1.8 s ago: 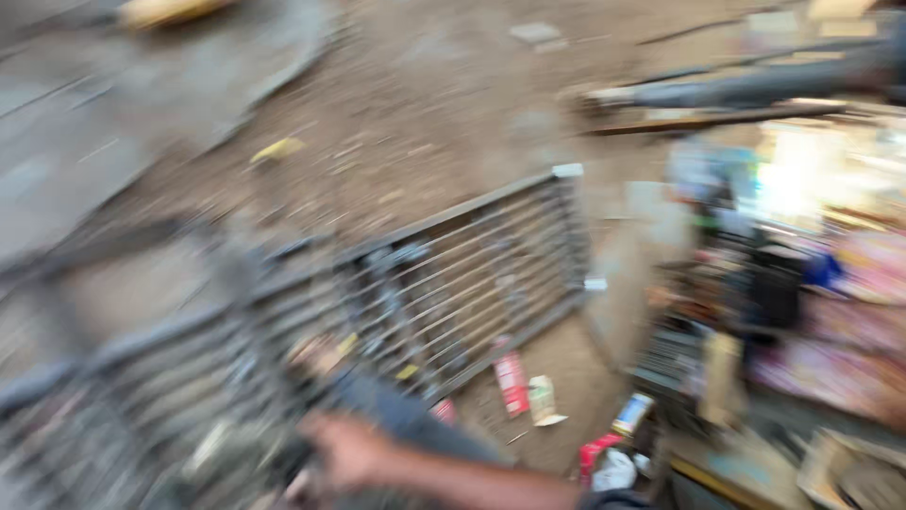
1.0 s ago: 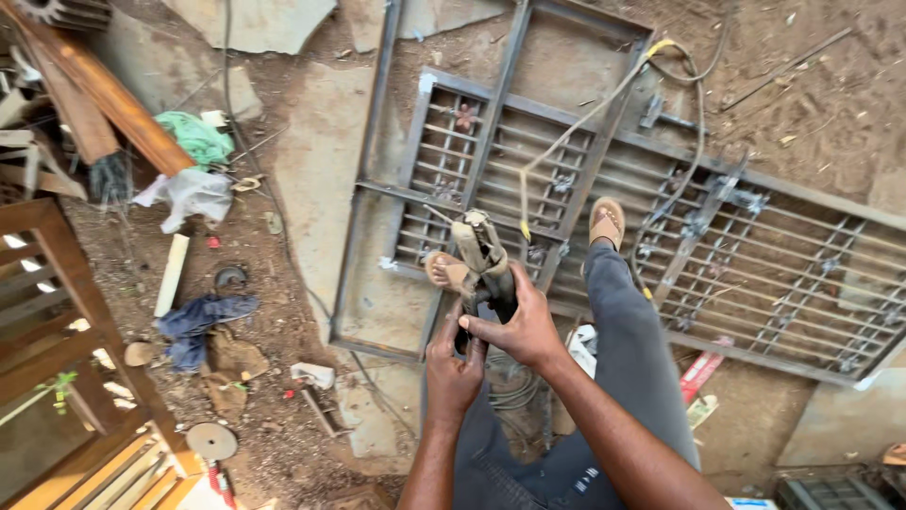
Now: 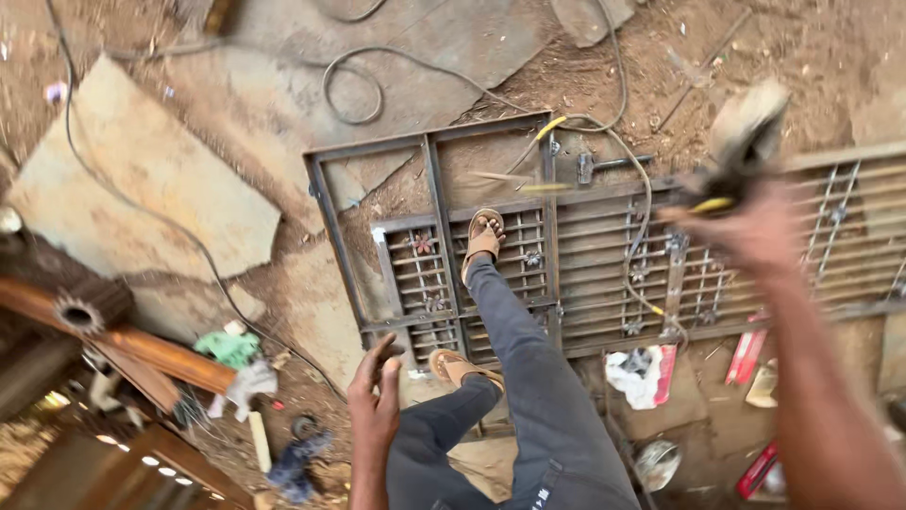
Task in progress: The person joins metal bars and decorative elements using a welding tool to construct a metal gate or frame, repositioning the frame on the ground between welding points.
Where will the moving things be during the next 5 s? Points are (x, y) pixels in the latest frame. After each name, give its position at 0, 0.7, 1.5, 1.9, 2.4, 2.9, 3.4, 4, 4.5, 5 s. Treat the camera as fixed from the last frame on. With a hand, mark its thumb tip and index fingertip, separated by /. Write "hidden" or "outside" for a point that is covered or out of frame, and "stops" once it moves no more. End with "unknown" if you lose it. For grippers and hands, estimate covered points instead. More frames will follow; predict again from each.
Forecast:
welding electrode holder with cable: (736, 153) (408, 237) (352, 240) (330, 246) (327, 216) stops
left hand: (390, 359)/(386, 337) (261, 281)/(268, 262) (298, 277)/(299, 249) (305, 278)/(299, 250) (314, 253)/(300, 225) (310, 247)/(293, 222) (310, 248)/(292, 225) (316, 245)/(301, 219) (309, 252)/(286, 226) (310, 247)/(290, 227)
right hand: (669, 232)/(715, 193) (378, 259)/(421, 218) (336, 237)/(351, 241) (304, 259)/(339, 252) (307, 221)/(326, 225) (302, 216)/(320, 220) (303, 217)/(328, 215) (304, 217)/(327, 215) (297, 217)/(321, 221) (299, 217)/(321, 224)

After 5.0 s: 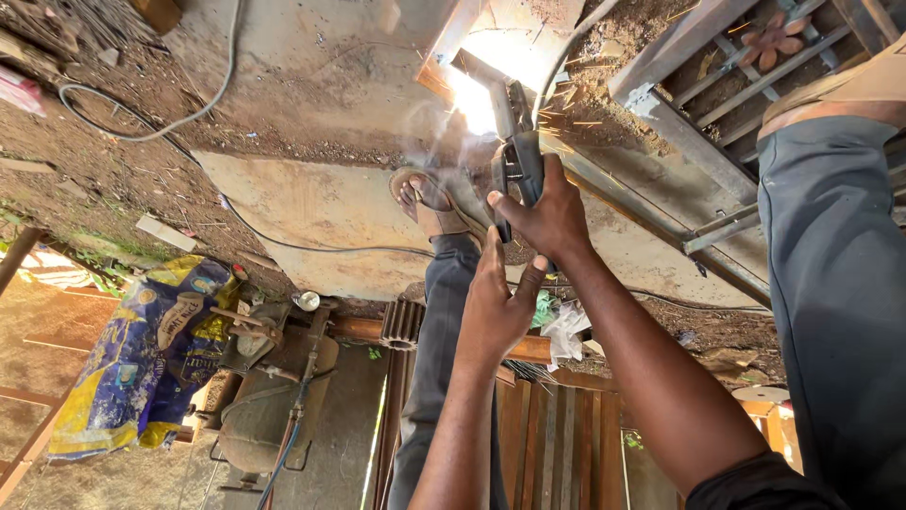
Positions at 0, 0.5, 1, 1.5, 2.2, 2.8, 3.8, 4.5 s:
welding electrode holder with cable: (521, 156) (520, 161) (521, 164) (525, 170) (524, 168) (526, 171) (549, 171) (761, 372)
left hand: (544, 262)/(491, 231) (543, 265)/(501, 236) (547, 263)/(500, 235) (549, 267)/(497, 237) (549, 264)/(501, 236) (547, 268)/(503, 243) (545, 267)/(509, 242) (723, 470)/(679, 432)
right hand: (493, 200)/(531, 177) (494, 204)/(530, 167) (497, 205)/(531, 161) (501, 207)/(535, 165) (500, 208)/(534, 166) (501, 208)/(537, 176) (518, 214)/(556, 172) (717, 446)/(760, 387)

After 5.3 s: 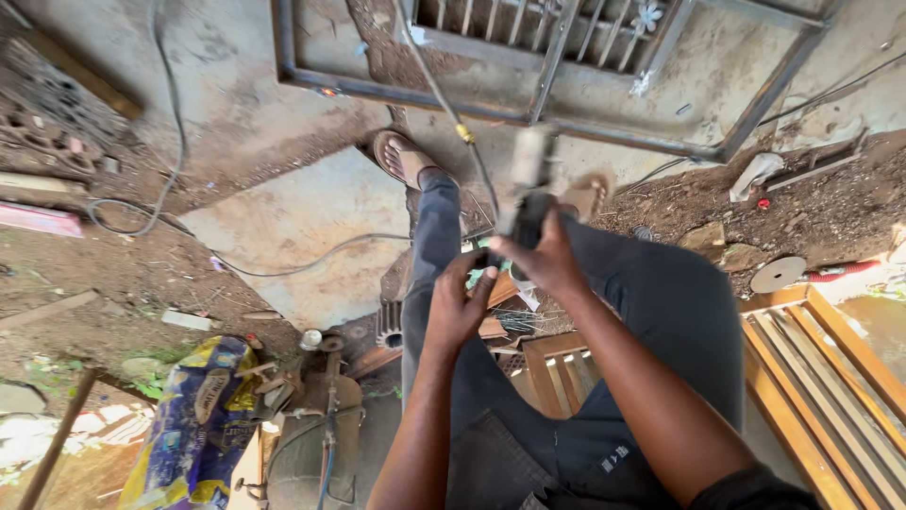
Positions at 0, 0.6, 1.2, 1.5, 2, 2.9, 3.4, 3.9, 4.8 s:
welding electrode holder with cable: (527, 198) (596, 187) (580, 154) (560, 152) (530, 145) (526, 155) stops
left hand: (495, 271)/(484, 252) (586, 193)/(574, 171) (565, 171)/(555, 154) (532, 162)/(527, 159) (499, 155)/(492, 158) (501, 158)/(496, 159) (497, 156)/(489, 159) stops
right hand: (497, 243)/(518, 203) (582, 177)/(587, 187) (567, 155)/(578, 145) (552, 162)/(565, 146) (531, 140)/(545, 137) (530, 142)/(532, 152) (531, 143)/(532, 150) (528, 145)/(526, 156) (529, 145)/(529, 158)

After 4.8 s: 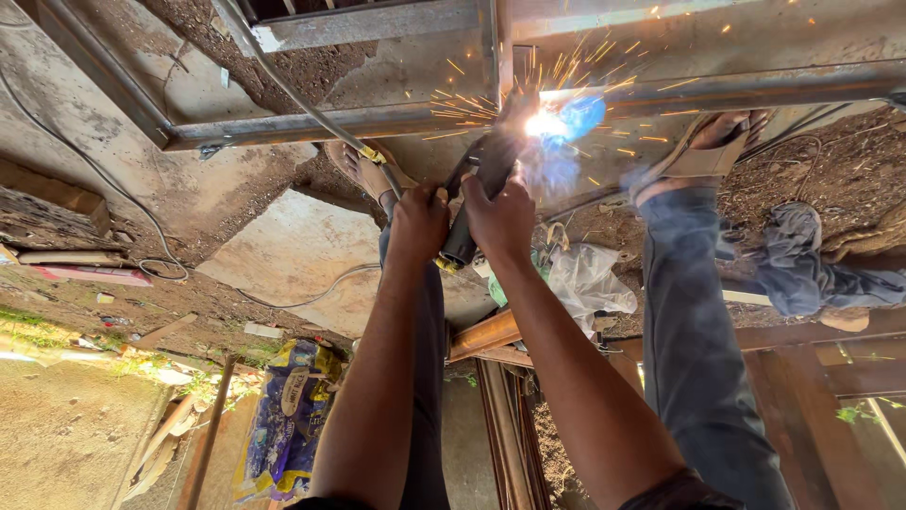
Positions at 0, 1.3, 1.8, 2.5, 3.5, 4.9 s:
welding electrode holder with cable: (484, 173) (488, 169) (486, 169) (486, 169) (267, 241) outside
left hand: (441, 191)/(441, 188) (439, 193)/(442, 189) (440, 191)/(441, 187) (439, 193)/(442, 193) (319, 233)/(296, 232) outside
right hand: (470, 175)/(488, 186) (469, 178)/(486, 174) (468, 180)/(487, 172) (469, 180)/(489, 173) (330, 296)/(306, 257) (323, 407)/(313, 376)

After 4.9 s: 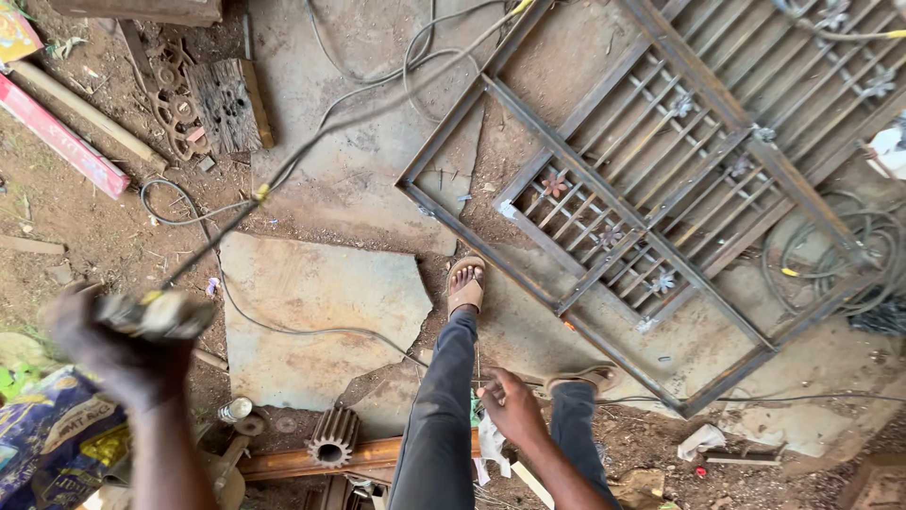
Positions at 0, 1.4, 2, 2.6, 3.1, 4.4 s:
welding electrode holder with cable: (142, 317) (307, 151) (311, 184) (311, 182) (349, 195) hidden
rectangular steel frame with crossbars: (637, 220) (637, 220) (518, 265) (577, 263) (742, 252) outside
left hand: (179, 299)/(107, 296) (302, 188)/(276, 143) (320, 200)/(310, 195) (296, 213)/(279, 203) (291, 258)/(285, 244) (639, 83)/(601, 116)
right hand: (483, 394)/(485, 372) (447, 327)/(451, 333) (467, 290)/(501, 258) (482, 282)/(495, 273) (529, 327)/(544, 309) (771, 440)/(769, 432)

